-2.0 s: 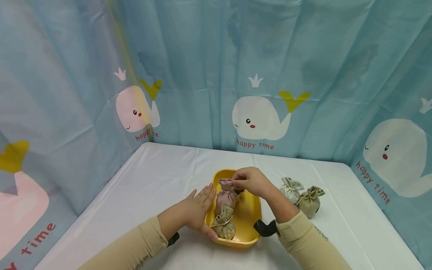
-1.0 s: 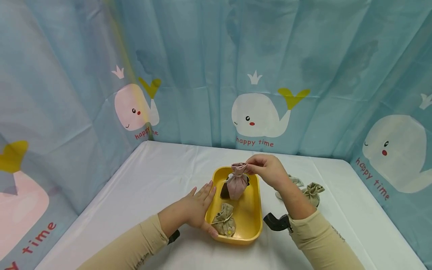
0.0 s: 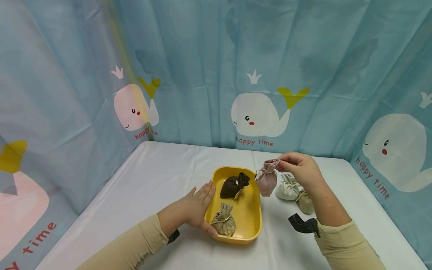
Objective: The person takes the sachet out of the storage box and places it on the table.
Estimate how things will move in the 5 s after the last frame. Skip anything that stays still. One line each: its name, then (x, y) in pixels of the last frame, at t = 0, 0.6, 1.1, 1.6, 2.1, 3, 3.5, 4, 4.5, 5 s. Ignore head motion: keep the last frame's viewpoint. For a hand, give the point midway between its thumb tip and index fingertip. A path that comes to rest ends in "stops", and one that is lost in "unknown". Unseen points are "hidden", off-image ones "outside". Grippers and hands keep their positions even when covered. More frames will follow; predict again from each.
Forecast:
pink drawstring sachet: (267, 179) (275, 185) (277, 193) (276, 197) (276, 199) (276, 202) (276, 204) (276, 203) (271, 207) (271, 207)
right hand: (273, 163) (283, 168) (284, 177) (280, 181) (282, 183) (282, 186) (281, 190) (281, 189) (284, 183) (279, 176)

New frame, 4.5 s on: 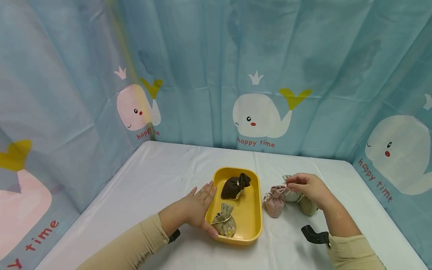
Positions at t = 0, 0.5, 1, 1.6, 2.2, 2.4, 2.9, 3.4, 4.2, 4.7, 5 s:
right hand: (285, 184) (280, 177) (261, 177) (239, 185) (228, 197) (227, 200) (225, 203) (224, 207) (224, 209) stops

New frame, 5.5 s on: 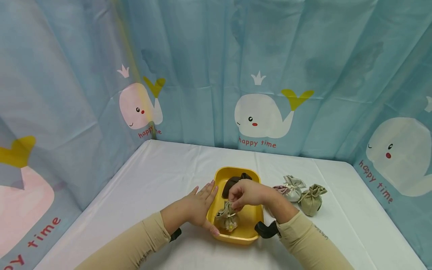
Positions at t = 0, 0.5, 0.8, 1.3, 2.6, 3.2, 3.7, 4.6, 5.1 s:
beige sachet with flower: (227, 218) (230, 207) (233, 200) (238, 191) (279, 184) (298, 191) (304, 198) (299, 205) (295, 210)
right hand: (227, 209) (230, 199) (234, 192) (241, 184) (286, 177) (306, 184) (311, 192) (304, 198) (298, 201)

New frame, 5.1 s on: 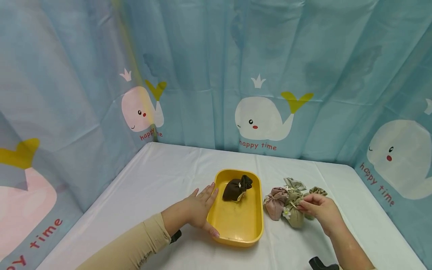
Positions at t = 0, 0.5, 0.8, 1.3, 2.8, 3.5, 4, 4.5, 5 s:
right hand: (298, 203) (300, 200) (303, 197) (305, 193) (256, 171) (243, 176) (242, 182) (241, 187) (239, 189)

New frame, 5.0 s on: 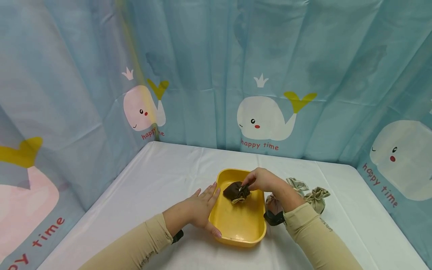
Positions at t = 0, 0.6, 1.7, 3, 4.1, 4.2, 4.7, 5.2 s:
dark brown sachet: (236, 192) (241, 196) (245, 190) (311, 188) (333, 224) (330, 225) (322, 226) (318, 228)
right hand: (242, 189) (240, 185) (247, 176) (321, 175) (346, 211) (343, 213) (331, 214) (321, 218)

